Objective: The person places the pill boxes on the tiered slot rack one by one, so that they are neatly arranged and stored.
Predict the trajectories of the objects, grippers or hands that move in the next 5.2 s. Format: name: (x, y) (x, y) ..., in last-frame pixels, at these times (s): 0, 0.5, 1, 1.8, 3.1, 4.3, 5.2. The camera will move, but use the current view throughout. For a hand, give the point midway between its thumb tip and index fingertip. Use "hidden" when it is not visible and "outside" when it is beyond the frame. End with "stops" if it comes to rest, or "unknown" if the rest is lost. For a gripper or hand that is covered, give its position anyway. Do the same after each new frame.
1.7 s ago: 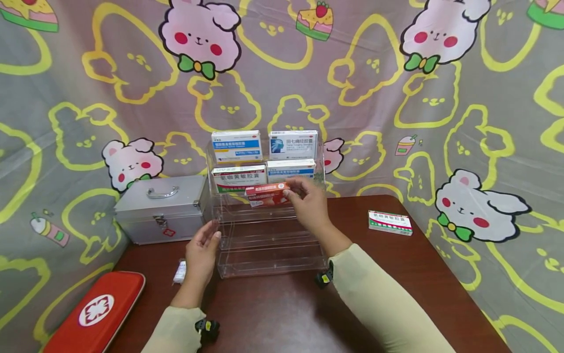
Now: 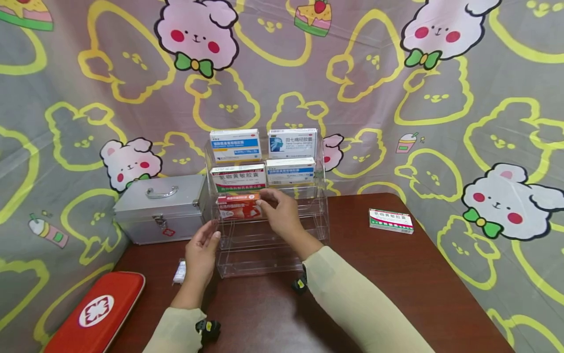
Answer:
white pill box with green and red stripes: (390, 221) (390, 221) (389, 220) (376, 225) (356, 231) (361, 191) (293, 182)
right hand: (258, 197) (310, 213) (389, 211) (392, 225) (371, 231) (385, 193) (317, 173)

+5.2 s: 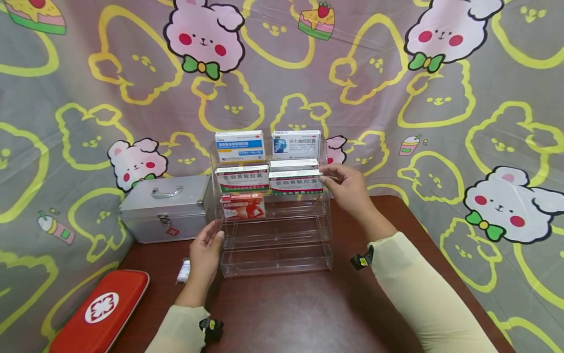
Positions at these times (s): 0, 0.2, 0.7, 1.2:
white pill box with green and red stripes: (296, 182) (295, 188) (294, 196) (291, 200)
right hand: (320, 174) (316, 178) (312, 184) (311, 190)

